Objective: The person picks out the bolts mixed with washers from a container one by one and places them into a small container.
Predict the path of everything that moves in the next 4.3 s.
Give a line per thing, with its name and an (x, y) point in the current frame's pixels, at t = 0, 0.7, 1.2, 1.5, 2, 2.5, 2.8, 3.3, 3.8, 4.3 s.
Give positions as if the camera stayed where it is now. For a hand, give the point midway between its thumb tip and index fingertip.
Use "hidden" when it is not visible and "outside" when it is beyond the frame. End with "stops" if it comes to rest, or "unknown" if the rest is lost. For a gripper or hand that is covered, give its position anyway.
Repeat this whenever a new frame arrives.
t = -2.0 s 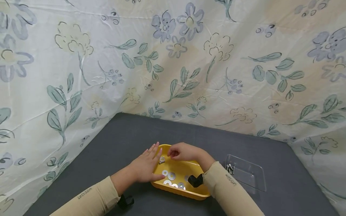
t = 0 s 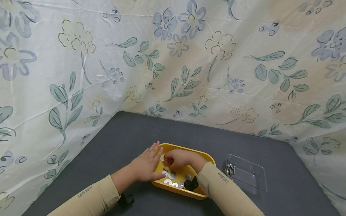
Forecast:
small metal bolt: (165, 170) (165, 166) (166, 165) (167, 163) (172, 156) (187, 148) (198, 144) (214, 145) (230, 149) (240, 157)
right hand: (169, 169) (166, 170) (168, 168) (168, 166) (174, 160) (188, 152) (198, 148) (213, 147) (231, 151) (239, 158)

